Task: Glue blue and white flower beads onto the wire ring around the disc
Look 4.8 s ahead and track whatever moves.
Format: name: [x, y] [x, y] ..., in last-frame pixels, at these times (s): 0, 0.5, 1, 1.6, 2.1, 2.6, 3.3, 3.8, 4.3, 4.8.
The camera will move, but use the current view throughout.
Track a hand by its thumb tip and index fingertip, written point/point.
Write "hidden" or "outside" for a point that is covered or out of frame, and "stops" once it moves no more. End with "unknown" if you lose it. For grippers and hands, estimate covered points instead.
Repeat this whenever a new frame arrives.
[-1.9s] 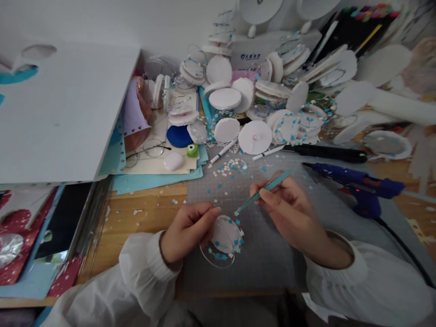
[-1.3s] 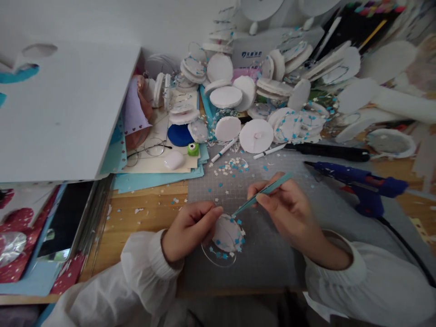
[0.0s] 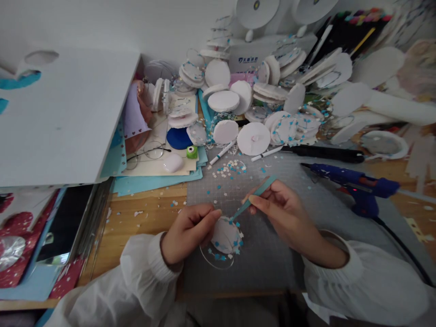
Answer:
teal tweezers: [254, 196] [257, 189] [268, 189] [253, 206] [290, 186] [280, 197] [284, 203] [314, 188] [281, 218] [279, 233]
white disc with beaded wire ring: [225, 236] [225, 237] [221, 241] [222, 243] [223, 244] [232, 257] stops
left hand: [225, 211]/[208, 236] [224, 212]/[208, 238] [208, 205]/[196, 230] [211, 206]/[196, 232] [218, 213]/[202, 237] [228, 219]/[236, 223] [249, 229]/[243, 237] [241, 242]/[237, 252] [233, 214]/[232, 222] [232, 225]/[233, 240]
right hand: [252, 198]/[253, 198] [256, 185]/[262, 191] [270, 192]/[273, 187] [255, 207]/[255, 201] [295, 182]/[289, 179] [286, 199]/[286, 193] [278, 210]/[287, 203] [309, 197]/[316, 187] [272, 228]/[289, 222] [274, 243]/[294, 235]

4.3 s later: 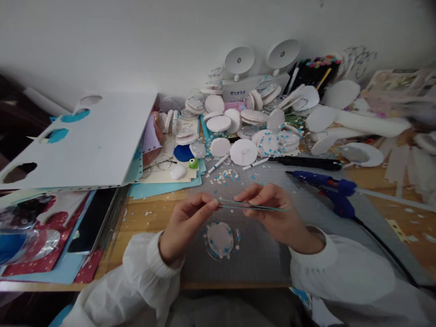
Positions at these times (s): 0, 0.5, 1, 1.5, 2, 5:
teal tweezers: [252, 206] [249, 215] [254, 223] [265, 226] [245, 190] [270, 194]
left hand: [218, 204]/[219, 212] [217, 211]/[218, 222] [214, 216]/[217, 224] [218, 215]/[218, 225] [213, 218]/[219, 224] [145, 261]/[138, 286]
right hand: [247, 215]/[257, 208] [248, 225]/[256, 214] [250, 236]/[257, 223] [263, 243]/[274, 228] [242, 196]/[245, 200] [266, 174]/[257, 187]

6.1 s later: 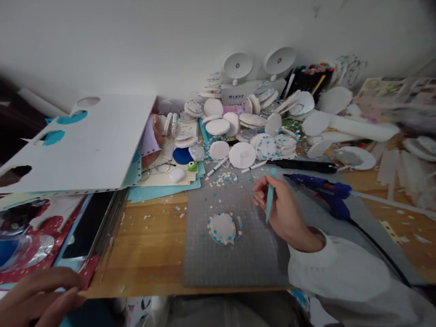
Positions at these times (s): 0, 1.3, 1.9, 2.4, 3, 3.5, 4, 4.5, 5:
teal tweezers: [270, 195] [272, 198] [251, 196] [243, 202] [244, 203] [240, 202] [253, 196] [246, 204] [246, 201]
right hand: [266, 177]/[258, 190] [270, 172]/[262, 190] [236, 197]/[238, 193] [232, 205]/[233, 203] [232, 203]/[234, 204] [231, 203]/[233, 205] [241, 197]/[244, 199] [236, 204]/[239, 206] [237, 201]/[240, 202]

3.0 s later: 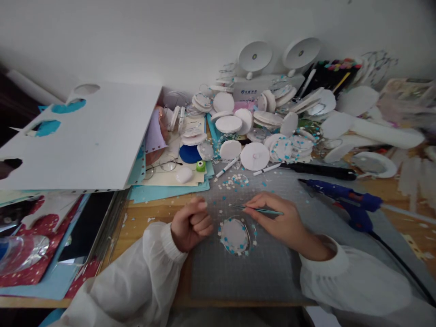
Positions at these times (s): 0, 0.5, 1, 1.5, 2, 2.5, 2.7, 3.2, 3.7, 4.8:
teal tweezers: [261, 210] [256, 207] [275, 204] [267, 212] [268, 209] [268, 211] [268, 211] [268, 210] [269, 209] [204, 232]
white flower bead: hidden hidden hidden [229, 210] [229, 208] [231, 210] [231, 211] [230, 211] [232, 211] [214, 196]
left hand: [205, 205]/[191, 214] [209, 216]/[191, 213] [216, 201]/[213, 210] [230, 215]/[231, 212] [230, 213]/[230, 212] [231, 214]/[232, 215] [232, 214]/[232, 215] [232, 212]/[231, 214] [232, 212]/[232, 214] [212, 208]/[210, 222]
right hand: [247, 208]/[250, 210] [245, 208]/[247, 210] [260, 203]/[264, 206] [256, 212]/[259, 214] [257, 208]/[261, 210] [256, 210]/[260, 213] [256, 209]/[261, 214] [257, 208]/[264, 212] [260, 205]/[265, 211] [279, 259]/[262, 258]

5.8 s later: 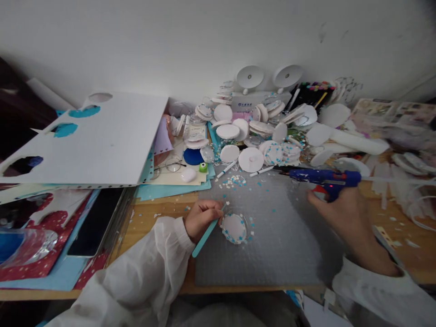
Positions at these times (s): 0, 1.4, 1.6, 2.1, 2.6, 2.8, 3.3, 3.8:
blue hot glue gun: [326, 178] [270, 191] stops
right hand: [306, 190]/[321, 192] [266, 201]/[270, 199] stops

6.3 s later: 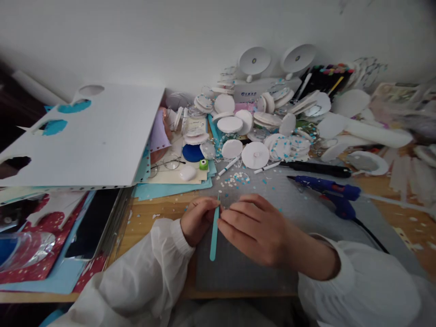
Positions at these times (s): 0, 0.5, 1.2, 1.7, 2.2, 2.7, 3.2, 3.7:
teal tweezers: [215, 227] [218, 226] [298, 178] [277, 189] [273, 192] stops
white flower bead: hidden hidden [253, 183] [251, 207] [248, 211] stops
right hand: [226, 232]/[220, 228] [228, 214]/[220, 203] [267, 185]/[271, 183] [266, 192]/[266, 195] [261, 198]/[261, 199] stops

